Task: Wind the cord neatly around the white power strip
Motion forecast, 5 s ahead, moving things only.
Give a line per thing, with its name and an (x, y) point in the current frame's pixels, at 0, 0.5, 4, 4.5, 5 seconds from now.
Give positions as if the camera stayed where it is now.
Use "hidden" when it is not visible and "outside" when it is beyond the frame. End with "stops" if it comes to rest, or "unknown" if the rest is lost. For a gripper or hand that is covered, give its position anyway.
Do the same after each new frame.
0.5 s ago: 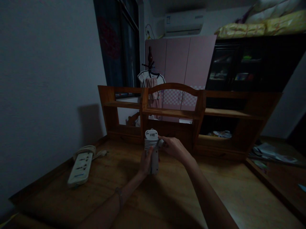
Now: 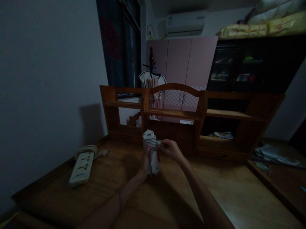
white power strip with coiled cord: (151, 152) (152, 149) hidden (237, 176) hidden

